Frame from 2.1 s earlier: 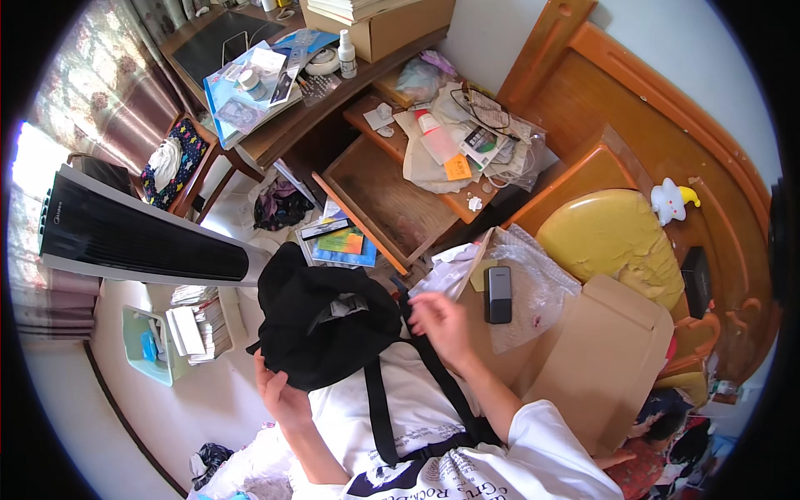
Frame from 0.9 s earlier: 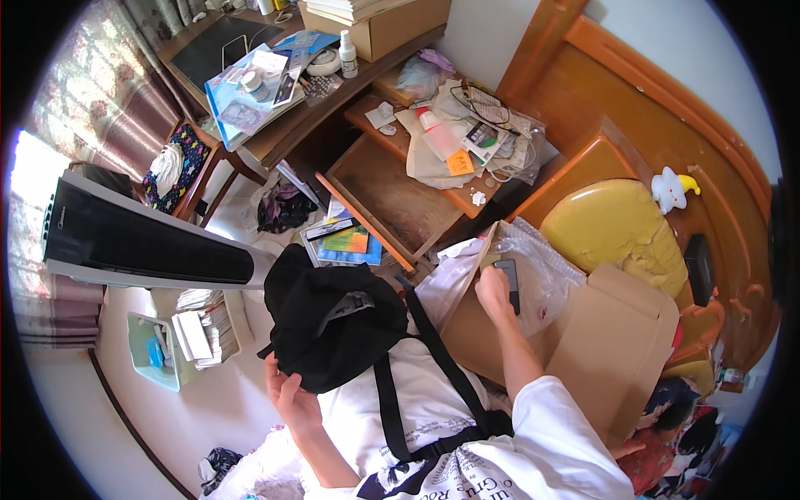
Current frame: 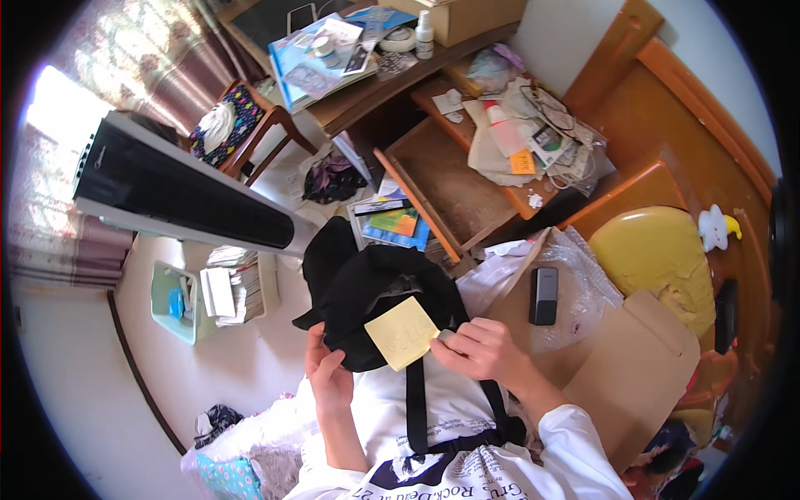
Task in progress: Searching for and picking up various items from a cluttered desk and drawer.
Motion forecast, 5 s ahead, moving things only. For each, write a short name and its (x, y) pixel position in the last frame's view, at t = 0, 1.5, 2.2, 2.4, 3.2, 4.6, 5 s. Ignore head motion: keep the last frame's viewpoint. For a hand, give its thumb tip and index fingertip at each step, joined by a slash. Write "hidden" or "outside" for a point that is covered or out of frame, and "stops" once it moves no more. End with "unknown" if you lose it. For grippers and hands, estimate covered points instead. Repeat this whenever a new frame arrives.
black tote bag: (381, 297) (379, 299) (381, 303) (386, 307) (384, 306) (378, 313) (380, 314)
yellow sticky note: (401, 332) (415, 334) (436, 330) (495, 337) (515, 342) stops
left hand: (340, 355)/(325, 321) (348, 354)/(335, 320) (347, 355)/(334, 319) (344, 355)/(331, 319) (336, 353)/(325, 320) (338, 337)/(341, 336) (344, 341)/(344, 337)
right hand: (449, 345)/(442, 344) (433, 319)/(428, 299) (450, 325)/(448, 289) (506, 333)/(510, 304) (514, 285)/(514, 280) (535, 203)/(543, 193) (526, 189)/(531, 178)

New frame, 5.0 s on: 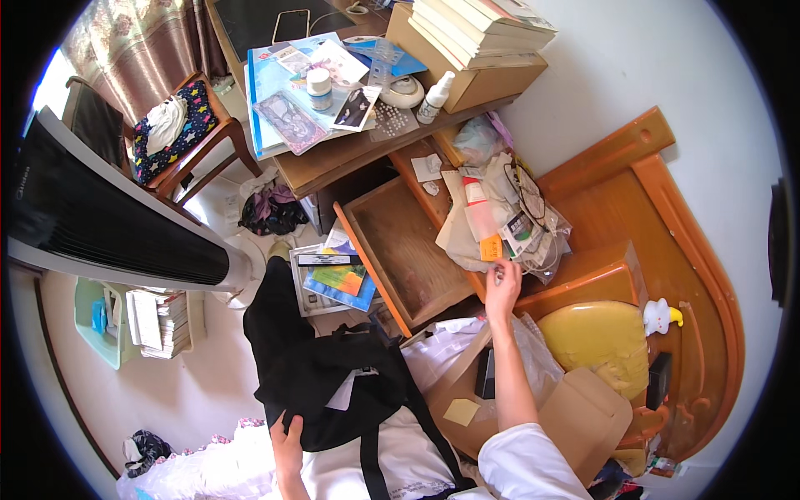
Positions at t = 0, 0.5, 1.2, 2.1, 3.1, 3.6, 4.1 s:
black tote bag: (331, 387) (331, 386) (332, 385) (336, 392) (323, 409) (331, 409) (330, 412)
small pink card packet: (426, 167) (426, 167) (418, 165) (383, 317) (364, 388) (359, 392) (365, 394)
left hand: (297, 416)/(294, 407) (302, 414)/(295, 408) (307, 413)/(309, 415) (306, 409)/(302, 394) (294, 426)/(290, 405) (298, 434)/(293, 412) (302, 433)/(298, 410)
right hand: (488, 271)/(495, 261) (426, 188)/(434, 170) (427, 172)/(424, 158) (409, 317)/(386, 305) (388, 380)/(384, 363) (362, 390)/(359, 379) (375, 403)/(369, 390)

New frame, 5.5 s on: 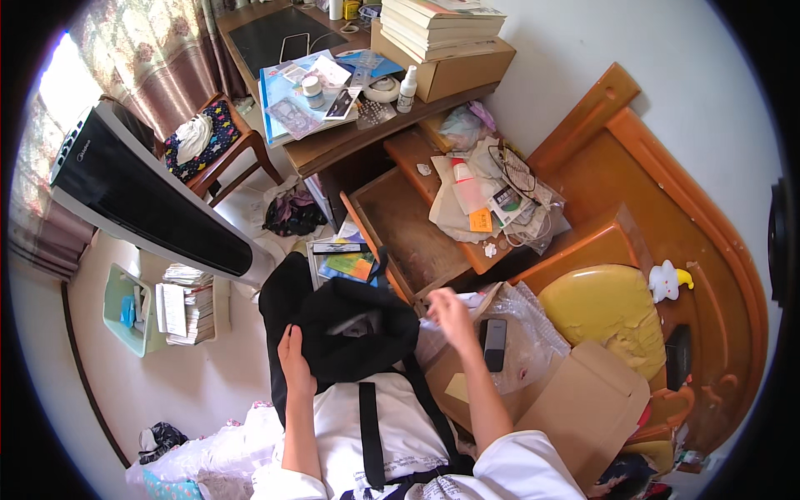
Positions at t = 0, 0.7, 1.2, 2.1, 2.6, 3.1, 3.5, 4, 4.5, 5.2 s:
paper with portrait sketch: hidden hidden hidden hidden (479, 192) hidden hidden hidden (487, 206) (485, 179)
beige cloth bag: (466, 199) (466, 199) (466, 199) (470, 187) (492, 176) (484, 181) (480, 176) (480, 174) (481, 169) (473, 212)
left hand: (296, 327)/(304, 318) (306, 336)/(312, 328) (314, 335)/(319, 329) (315, 334)/(322, 329) (317, 335)/(321, 330) (320, 338)/(325, 331) stops
right hand: (435, 292)/(438, 296) (483, 234)/(490, 232) (475, 201)/(479, 197) (472, 220)/(476, 211) (494, 204)/(494, 185) (456, 201)/(458, 186) (458, 193)/(456, 180) (456, 188)/(455, 180) (479, 171)/(486, 164) (496, 163)/(499, 164)

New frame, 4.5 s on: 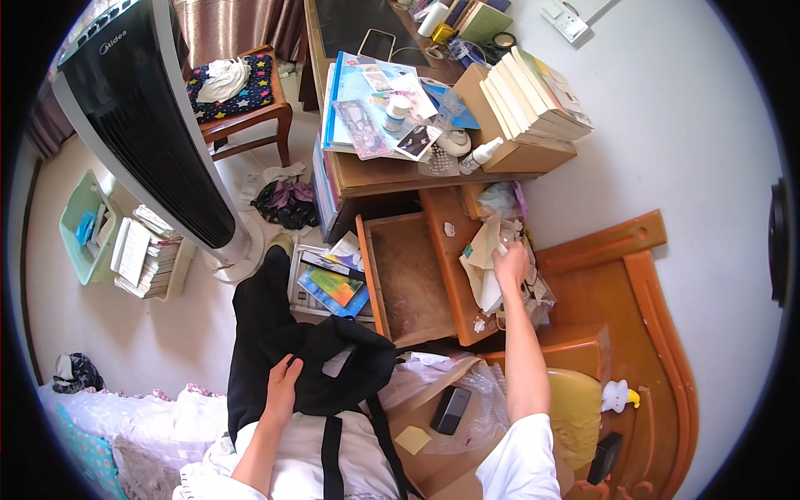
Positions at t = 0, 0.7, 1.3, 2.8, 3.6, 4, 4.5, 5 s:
black tote bag: (334, 364) (337, 365) (332, 365) (303, 368) stops
paper with portrait sketch: (491, 285) (500, 260) (455, 328) (358, 400) (366, 395) (357, 366) (346, 354) (334, 350)
beige cloth bag: (506, 256) (484, 290) stops
left hand: (300, 361)/(304, 356) (300, 360)/(306, 360) (297, 362)/(297, 351) (340, 393)/(338, 387) (340, 389)/(338, 385) (340, 391)/(340, 386) (338, 382)/(345, 390) (328, 376)/(334, 392)
right hand: (497, 251)/(505, 247) (517, 251)/(519, 252) (498, 363)/(495, 366) (380, 369)/(378, 360) (397, 395)/(393, 377) (387, 380)/(392, 363) (368, 382)/(368, 375) (396, 375)/(380, 382)

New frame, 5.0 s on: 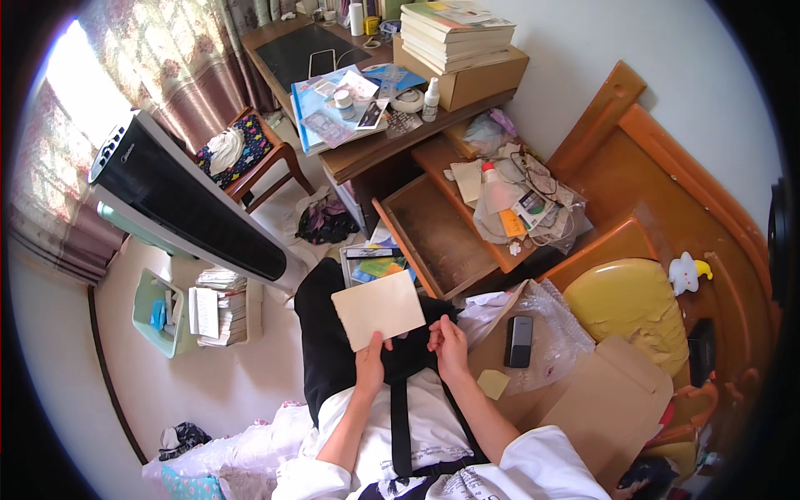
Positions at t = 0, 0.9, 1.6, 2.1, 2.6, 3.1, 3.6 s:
black tote bag: (402, 350) (391, 332) stops
paper with portrait sketch: (378, 310) (542, 175) (548, 164) stops
papers with teal binder clip: (466, 180) (466, 180) (466, 180) (504, 160) (505, 162) (481, 168) (491, 171)
beige cloth bag: (496, 210) (496, 210) (501, 202) (480, 222) stops
left hand: (376, 331)/(388, 347) (382, 342)/(381, 336) (390, 350)/(382, 336) stops
right hand: (442, 316)/(429, 328) (553, 196)/(550, 204) (478, 193)/(478, 186) (514, 166)/(516, 171) (515, 164)/(520, 166) (469, 184)/(461, 170) (465, 187)/(466, 179)

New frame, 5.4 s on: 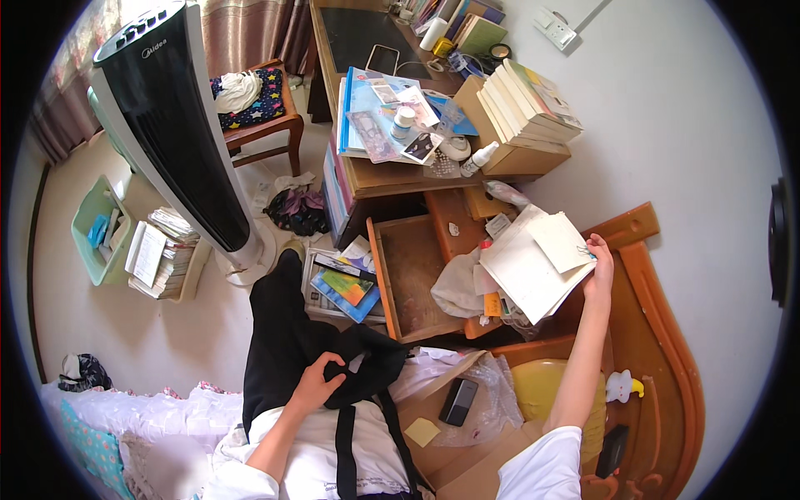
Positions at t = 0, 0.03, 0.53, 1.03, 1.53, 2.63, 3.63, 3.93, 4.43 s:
black tote bag: (352, 364) (353, 363) (350, 364) (387, 358) (387, 358) (387, 358) (387, 358) (371, 360) (340, 362)
papers with teal binder clip: (540, 260) (542, 260) (526, 304) (350, 372) (343, 374) (349, 360) (348, 353) (379, 340) (532, 283)
left hand: (344, 378)/(340, 364) (344, 378)/(340, 364) (343, 378)/(348, 377) (325, 383)/(330, 378) (314, 386)/(317, 367) (325, 383)/(322, 360) (325, 380)/(322, 358) (318, 375)/(323, 367) (331, 381)/(340, 375)
right hand: (589, 247)/(590, 236) (592, 248)/(593, 237) (533, 337)/(534, 327) (318, 433)/(313, 418) (388, 377)/(384, 366) (383, 357)/(383, 332) (377, 390)/(379, 363) (402, 380)/(407, 357) (521, 300)/(522, 294)

